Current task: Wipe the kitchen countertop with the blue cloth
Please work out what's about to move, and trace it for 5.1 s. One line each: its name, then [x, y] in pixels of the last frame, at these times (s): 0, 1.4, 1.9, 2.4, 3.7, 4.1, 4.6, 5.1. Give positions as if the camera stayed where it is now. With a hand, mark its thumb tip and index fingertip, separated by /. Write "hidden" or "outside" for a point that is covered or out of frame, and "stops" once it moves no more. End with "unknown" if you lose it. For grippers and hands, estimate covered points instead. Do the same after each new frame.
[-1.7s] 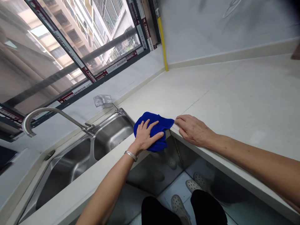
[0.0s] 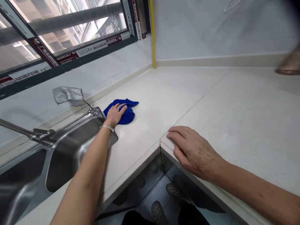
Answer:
blue cloth: [120, 111] [143, 139] [156, 123] [177, 105] [155, 114] [209, 129] [229, 140] [216, 139]
left hand: [125, 107]/[126, 105] [155, 140]/[151, 129] [168, 122]/[168, 115] [194, 103]/[186, 98] [167, 114]/[165, 107] [240, 134]/[213, 117] [102, 131]/[108, 127] [110, 152]/[115, 140]
right hand: [178, 147]/[166, 140] outside [209, 161]/[198, 165] [201, 174]/[201, 183] [200, 192]/[205, 200] [204, 189]/[204, 198] [221, 147]/[207, 142] [196, 147]/[190, 129]

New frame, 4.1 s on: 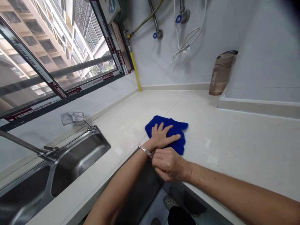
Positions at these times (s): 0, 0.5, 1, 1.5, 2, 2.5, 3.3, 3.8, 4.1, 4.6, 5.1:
blue cloth: [167, 134] [169, 138] [171, 140] [185, 162] [151, 144] [158, 119] [215, 117] [285, 141] outside [230, 180] [162, 150]
left hand: [179, 134]/[171, 126] [100, 140]/[104, 139] [105, 156]/[109, 148] [112, 160]/[113, 149] [113, 160]/[114, 148] [113, 159]/[114, 148] [111, 157]/[113, 147] [110, 158]/[113, 147] [111, 157]/[113, 147] stops
right hand: [156, 165]/[157, 171] [165, 142]/[161, 141] [160, 146]/[159, 136] [185, 174]/[174, 159] [147, 154]/[143, 147] [150, 121]/[150, 118] [202, 117]/[202, 113] [256, 139]/[254, 130] [284, 168]/[274, 150] [238, 209]/[210, 180] [166, 166]/[154, 156]

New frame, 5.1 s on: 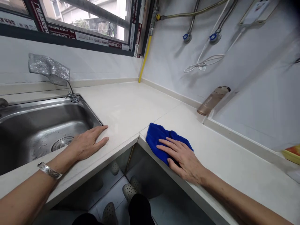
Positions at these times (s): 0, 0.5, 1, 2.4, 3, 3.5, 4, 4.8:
blue cloth: [167, 144] [141, 119] [151, 114] [266, 218] [222, 189] [167, 147] [165, 148] outside
right hand: [168, 159]/[156, 147] [135, 124]/[131, 118] [144, 115]/[143, 111] outside/[250, 219] [215, 211]/[200, 187] [161, 161]/[153, 145] [165, 165]/[152, 152] outside

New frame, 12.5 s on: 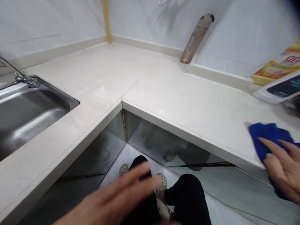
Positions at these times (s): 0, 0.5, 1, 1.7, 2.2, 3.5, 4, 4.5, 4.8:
blue cloth: hidden [210, 121] [159, 97] [131, 90] [158, 104] outside [245, 107] [248, 96] [240, 91]

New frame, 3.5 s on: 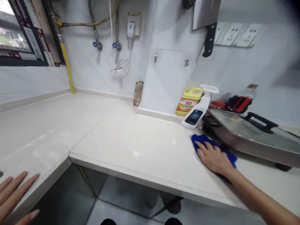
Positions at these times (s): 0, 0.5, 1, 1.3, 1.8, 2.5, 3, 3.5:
blue cloth: [213, 154] [177, 141] [179, 130] [174, 127] [150, 122] [130, 113] [123, 126] [143, 148]
right hand: [199, 149]/[196, 142] [169, 145]/[164, 137] [170, 133]/[171, 125] [165, 127]/[167, 122] [142, 125]/[143, 119] [123, 114]/[126, 111] [117, 132]/[115, 124] [163, 138]/[153, 137]

